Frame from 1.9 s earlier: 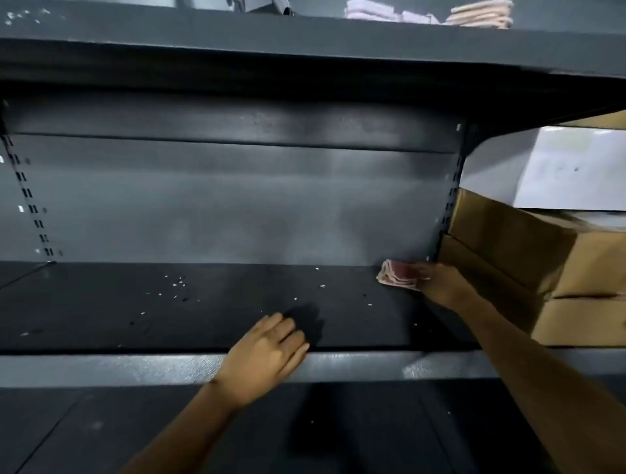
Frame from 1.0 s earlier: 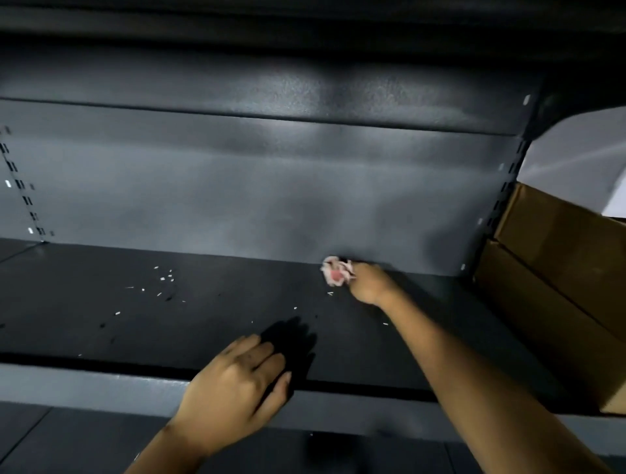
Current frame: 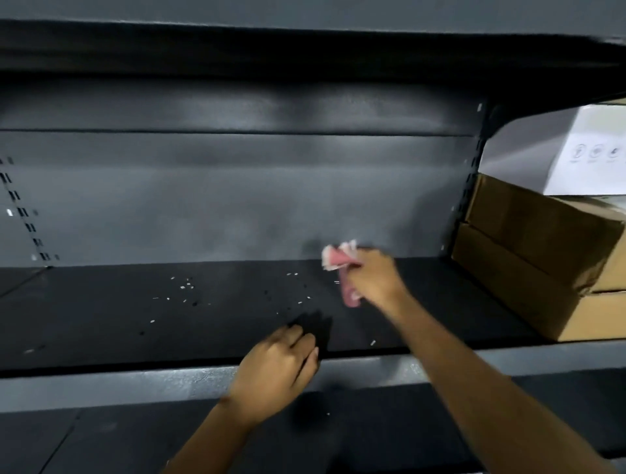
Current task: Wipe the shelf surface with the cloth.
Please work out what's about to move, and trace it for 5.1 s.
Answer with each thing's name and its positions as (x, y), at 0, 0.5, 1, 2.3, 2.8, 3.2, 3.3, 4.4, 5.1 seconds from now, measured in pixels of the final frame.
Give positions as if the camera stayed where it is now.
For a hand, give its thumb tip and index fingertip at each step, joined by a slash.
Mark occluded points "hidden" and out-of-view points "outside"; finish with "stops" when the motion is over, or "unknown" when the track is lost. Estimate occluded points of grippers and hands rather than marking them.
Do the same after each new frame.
pink cloth with white trim: (343, 267) (390, 317) (376, 262) (275, 263) (352, 259) (235, 292) (243, 268) (254, 344) (324, 287)
left hand: (313, 346)/(301, 358) (312, 353)/(301, 363) (213, 357)/(204, 368) (215, 360)/(206, 364) (214, 357)/(205, 362) (211, 357)/(204, 366) (211, 358)/(204, 367) (213, 362)/(206, 365) (204, 363)/(199, 368)
right hand: (351, 271)/(338, 273) (391, 332)/(380, 306) (378, 271)/(372, 274) (291, 269)/(284, 263) (339, 263)/(354, 267) (254, 300)/(254, 289) (242, 277)/(247, 264) (266, 353)/(236, 355) (334, 284)/(327, 273)

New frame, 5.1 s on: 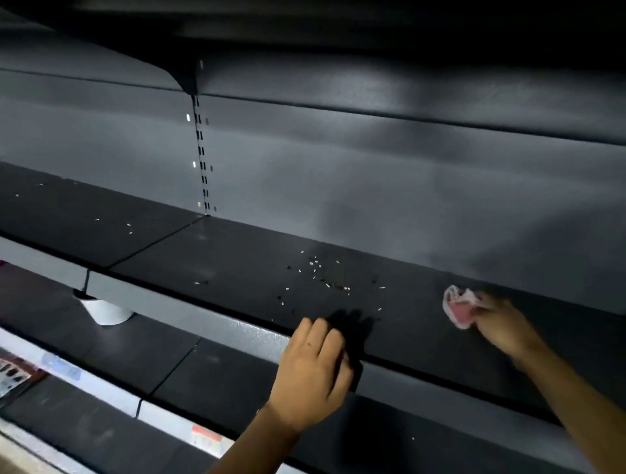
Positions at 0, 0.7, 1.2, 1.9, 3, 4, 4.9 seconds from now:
pink cloth with white trim: (461, 307) (397, 260) (278, 273) (313, 252) (275, 221) (221, 283) (238, 246)
left hand: (341, 349)/(335, 352) (238, 300)/(230, 306) (232, 299)/(225, 309) (234, 298)/(226, 306) (232, 301)/(224, 307) (183, 280)/(170, 287) (192, 290)/(180, 292)
right hand: (476, 308)/(467, 292) (393, 273)/(401, 255) (287, 274)/(285, 264) (317, 258)/(317, 250) (280, 228)/(274, 222) (223, 300)/(205, 313) (254, 250)/(231, 237)

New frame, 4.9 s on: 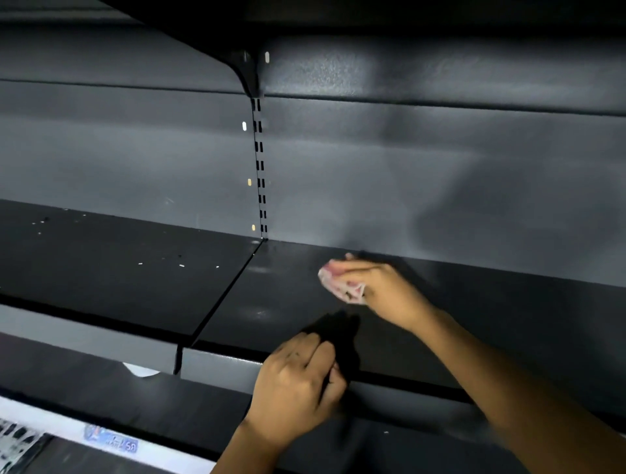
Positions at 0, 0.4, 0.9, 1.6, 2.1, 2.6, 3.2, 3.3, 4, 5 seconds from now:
pink cloth with white trim: (340, 281) (484, 287) (381, 253) (360, 306) (481, 277) (315, 257) (280, 300) (281, 277) (368, 299) (294, 243)
left hand: (335, 358)/(324, 366) (334, 352)/(322, 368) (332, 353)/(323, 367) (337, 351)/(328, 362) (339, 350)/(330, 363) (317, 356)/(314, 358) (240, 338)/(237, 342) (240, 335)/(246, 339) (243, 339)/(252, 339) (241, 343)/(255, 338)
right hand: (361, 284)/(330, 271) (499, 301)/(482, 281) (393, 262)/(379, 245) (373, 320)/(341, 295) (483, 278)/(471, 277) (320, 253)/(318, 255) (294, 309)/(269, 296) (292, 285)/(271, 272) (358, 303)/(361, 294) (304, 255)/(301, 242)

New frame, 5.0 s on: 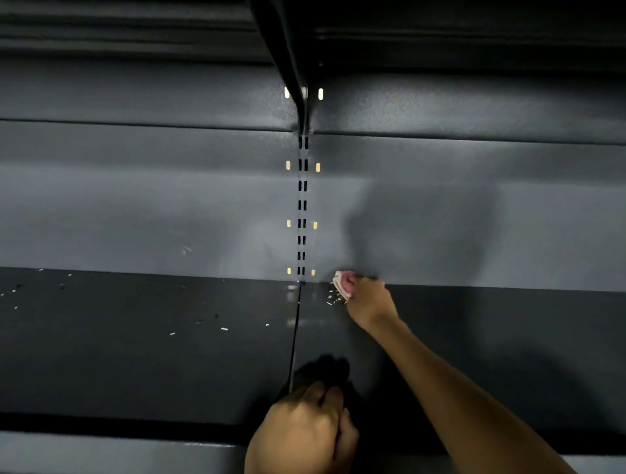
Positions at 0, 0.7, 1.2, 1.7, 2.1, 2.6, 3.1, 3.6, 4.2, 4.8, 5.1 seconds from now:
pink cloth with white trim: (344, 284) (362, 294) (301, 270) (256, 293) (331, 292) (233, 303) (245, 336) (200, 278) (177, 285) (228, 307) (100, 321)
left hand: (346, 424)/(347, 410) (347, 419)/(344, 409) (346, 422)/(352, 393) (349, 420)/(345, 412) (344, 418)/(342, 401) (335, 417)/(327, 421) (213, 403)/(202, 432) (136, 425)/(137, 429) (114, 420)/(108, 419) (107, 408)/(93, 419) (101, 411)/(104, 413)
right hand: (361, 298)/(349, 282) (358, 303)/(360, 295) (310, 269)/(302, 280) (265, 305)/(263, 306) (329, 290)/(332, 294) (240, 304)/(223, 298) (248, 349)/(244, 340) (202, 287)/(196, 269) (174, 298)/(179, 288) (217, 319)/(229, 311) (103, 327)/(105, 317)

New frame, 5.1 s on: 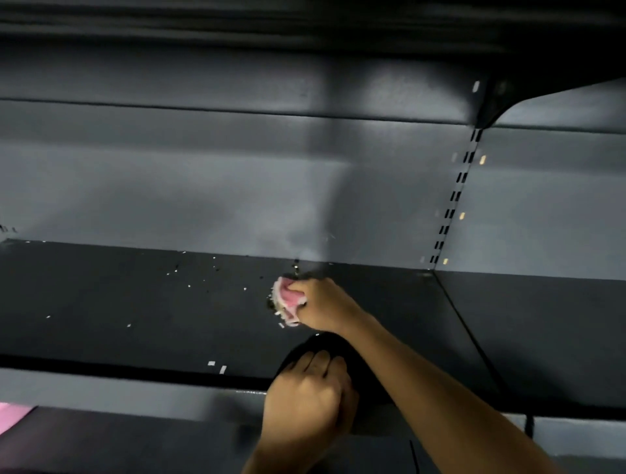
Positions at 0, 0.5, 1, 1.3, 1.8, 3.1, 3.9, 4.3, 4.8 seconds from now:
pink cloth with white trim: (288, 299) (263, 345) (264, 337) (251, 367) (282, 293) (328, 266) (306, 260) (384, 274) (276, 258)
left hand: (346, 377)/(338, 380) (351, 391)/(338, 397) (345, 382)/(331, 395) (342, 384)/(334, 395) (345, 386)/(331, 398) (343, 388)/(333, 399) (334, 370)/(330, 389) (347, 372)/(339, 392) (334, 363)/(332, 388)
right hand: (297, 305)/(286, 296) (291, 335)/(251, 328) (290, 329)/(259, 347) (285, 346)/(239, 365) (308, 298)/(273, 304) (350, 272)/(326, 253) (309, 259)/(301, 259) (381, 281)/(381, 277) (274, 252)/(266, 249)

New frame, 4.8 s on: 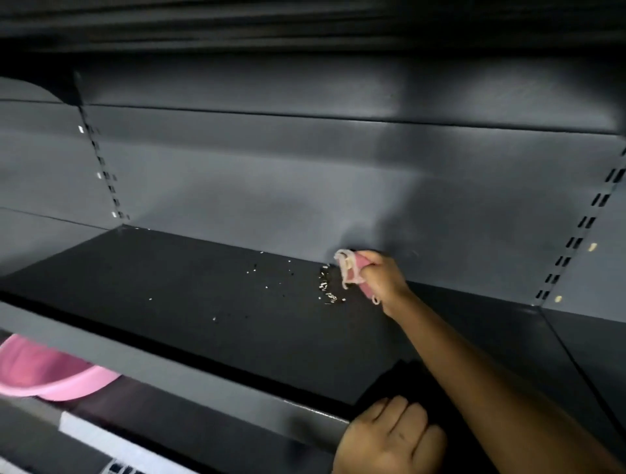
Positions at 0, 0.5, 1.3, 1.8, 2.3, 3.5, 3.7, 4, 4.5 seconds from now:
pink cloth with white trim: (355, 271) (445, 347) (305, 287) (393, 319) (309, 266) (256, 255) (261, 246) (307, 281) (227, 270)
left hand: (427, 406)/(422, 434) (434, 431)/(423, 440) (259, 377)/(251, 380) (251, 386)/(241, 388) (251, 383)/(248, 381) (258, 386)/(249, 387) (259, 382)/(248, 377) (260, 392)/(251, 373) (247, 396)/(241, 380)
right hand: (354, 264)/(344, 260) (457, 360)/(444, 339) (312, 294)/(301, 293) (376, 317)/(390, 332) (315, 278)/(312, 269) (258, 259)/(257, 247) (260, 248)/(257, 232) (303, 287)/(311, 271) (233, 274)/(223, 248)

